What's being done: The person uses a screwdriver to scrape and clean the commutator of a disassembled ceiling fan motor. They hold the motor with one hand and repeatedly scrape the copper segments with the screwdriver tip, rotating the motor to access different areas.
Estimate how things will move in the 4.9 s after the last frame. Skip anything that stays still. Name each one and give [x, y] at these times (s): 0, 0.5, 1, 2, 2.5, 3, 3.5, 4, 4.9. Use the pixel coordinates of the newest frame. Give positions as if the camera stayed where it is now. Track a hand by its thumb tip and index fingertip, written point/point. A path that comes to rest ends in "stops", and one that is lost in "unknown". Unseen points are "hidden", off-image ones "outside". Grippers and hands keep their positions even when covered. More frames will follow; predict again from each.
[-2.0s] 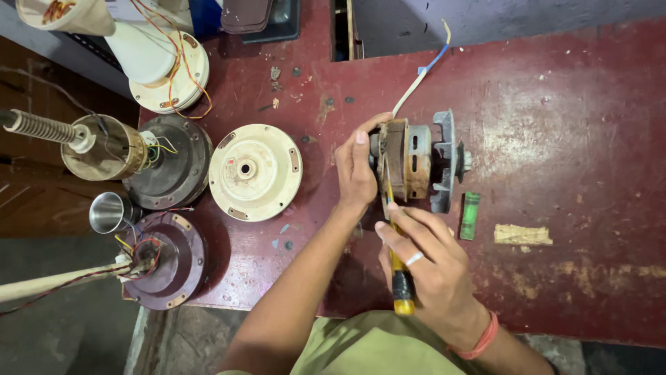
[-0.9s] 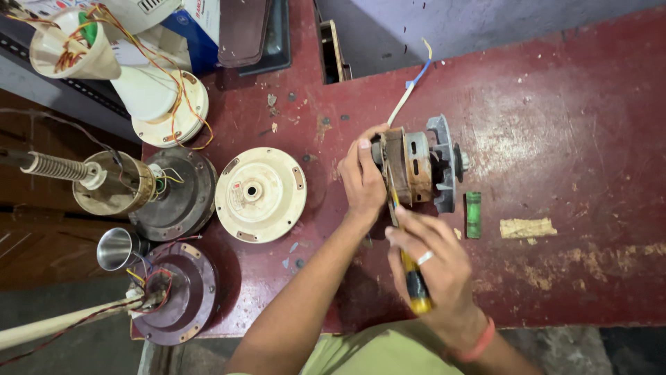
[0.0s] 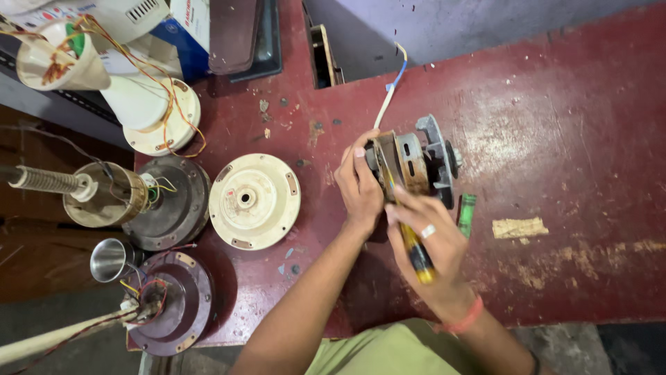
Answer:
yellow-handled screwdriver: [408, 229] [436, 238] [423, 225] [409, 214] [407, 228] [431, 247] [423, 222] [432, 251] [423, 217]
left hand: [356, 148]/[373, 134] [357, 149]/[374, 132] [351, 152]/[372, 136] [347, 153]/[368, 137] [349, 154]/[363, 134] [347, 155]/[363, 136] stops
right hand: [391, 225]/[392, 209] [419, 227]/[421, 213] [406, 225]/[410, 211] [397, 216]/[401, 203] [387, 219]/[389, 201] [408, 229]/[409, 217] [408, 224]/[409, 212] [409, 227]/[411, 217] [409, 219]/[410, 205]

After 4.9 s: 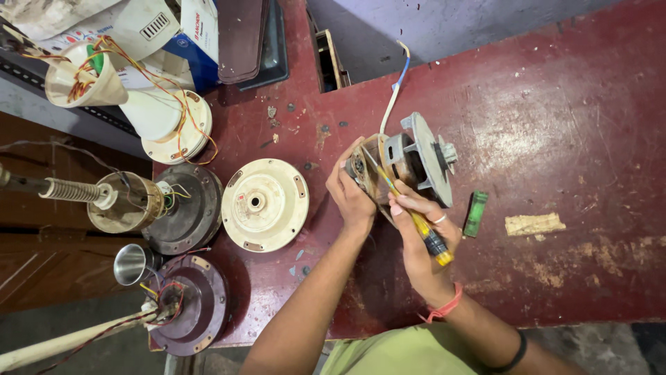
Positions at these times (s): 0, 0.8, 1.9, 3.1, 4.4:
yellow-handled screwdriver: [417, 219] [420, 262] [440, 262] [411, 269] [406, 258]
left hand: [342, 161]/[362, 142] [345, 159]/[363, 138] [358, 163]/[365, 135] stops
right hand: [404, 220]/[404, 207] [406, 251]/[407, 240] [432, 270]/[430, 256] [389, 252]/[391, 235] [391, 235]/[393, 230]

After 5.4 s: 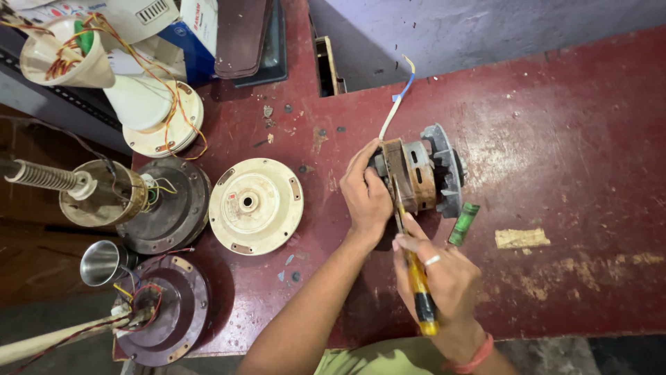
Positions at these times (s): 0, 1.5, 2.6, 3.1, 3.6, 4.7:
yellow-handled screwdriver: [414, 268] [468, 179] [481, 92] [499, 81] [486, 96] [484, 129]
right hand: [398, 236]/[404, 233] [433, 181]/[429, 168] [446, 127]/[437, 119] [451, 107]/[451, 109] [452, 113]/[452, 114] [441, 131]/[444, 135]

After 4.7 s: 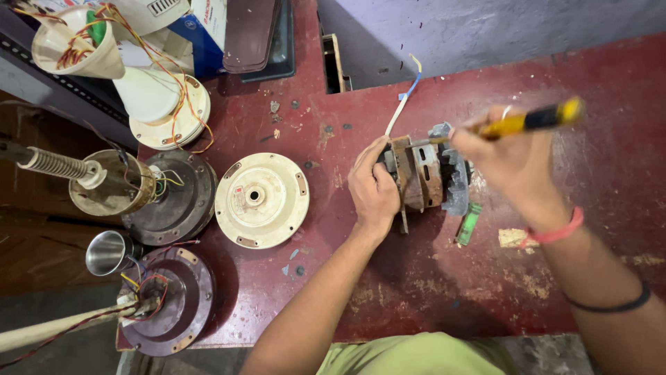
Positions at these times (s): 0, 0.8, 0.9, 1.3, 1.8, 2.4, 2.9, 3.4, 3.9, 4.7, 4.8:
yellow-handled screwdriver: [497, 128] [483, 207] [543, 228] [548, 230] [532, 229] [533, 222] [489, 305] [433, 292] [420, 264] [414, 260] [421, 282]
rusty fan motor with gray impeller and wire: [425, 175] [423, 169] [422, 170] [420, 167] [414, 158] [416, 165] [420, 178] stops
left hand: [374, 163]/[384, 139] [376, 163]/[385, 137] [375, 162]/[384, 138] [373, 163]/[383, 137] [371, 163]/[377, 132] [371, 167]/[377, 138] [370, 171]/[380, 146] stops
right hand: [454, 128]/[457, 133] [444, 184]/[446, 180] [506, 182]/[509, 184] [541, 198]/[545, 198] [522, 210]/[525, 209] [526, 201]/[532, 188] [458, 267]/[473, 257] [406, 241]/[410, 234] [400, 234]/[405, 226] [397, 233]/[404, 228] [399, 237]/[404, 233]

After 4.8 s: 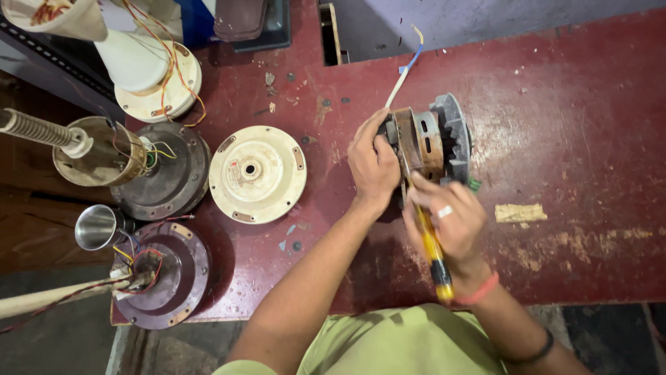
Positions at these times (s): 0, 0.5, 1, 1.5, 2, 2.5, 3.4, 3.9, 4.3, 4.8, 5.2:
yellow-handled screwdriver: [429, 239] [428, 229] [426, 209] [434, 223] [431, 204] [433, 213] [430, 207] [442, 190] [438, 183] [440, 196] [438, 173]
right hand: [406, 196]/[412, 190] [405, 184]/[412, 177] [410, 182]/[417, 174] [413, 179]/[417, 170] [412, 179]/[419, 169] [416, 181]/[422, 167] [411, 171]/[416, 157] [419, 161]/[427, 148] [415, 153]/[422, 141] stops

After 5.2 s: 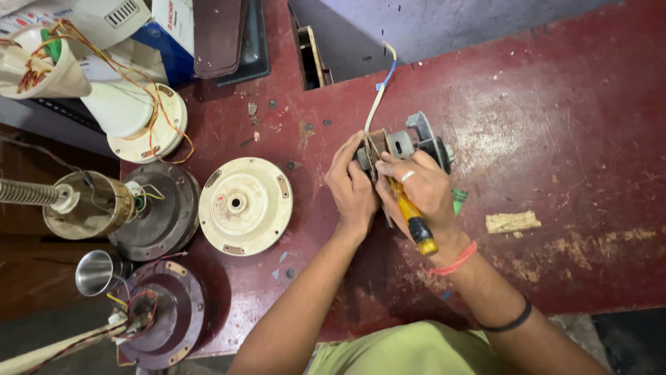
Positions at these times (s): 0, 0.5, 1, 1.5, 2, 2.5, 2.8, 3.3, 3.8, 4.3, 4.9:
yellow-handled screwdriver: [406, 205] [420, 218] [416, 223] [415, 221] [408, 224] [405, 227] [402, 229] [405, 225] [411, 218] [419, 213] [406, 214]

